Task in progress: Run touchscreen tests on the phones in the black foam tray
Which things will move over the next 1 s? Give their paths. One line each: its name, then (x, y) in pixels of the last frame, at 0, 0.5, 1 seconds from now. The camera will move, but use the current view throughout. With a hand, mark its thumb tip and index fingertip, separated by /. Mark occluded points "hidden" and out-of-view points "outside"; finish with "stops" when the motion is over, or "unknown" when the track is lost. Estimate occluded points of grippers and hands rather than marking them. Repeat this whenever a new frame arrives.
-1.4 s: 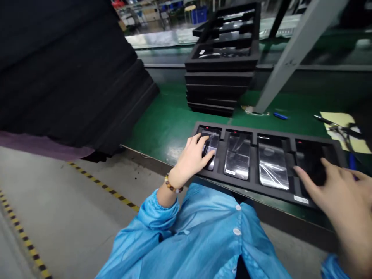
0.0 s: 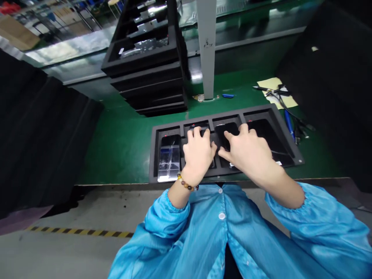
black foam tray holding four phones: (221, 146) (221, 146) (183, 150)
left hand: (211, 143)/(208, 131) (196, 145)/(188, 135) (119, 152)/(123, 154)
right hand: (215, 145)/(226, 136) (282, 143)/(286, 134) (244, 156)/(246, 141)

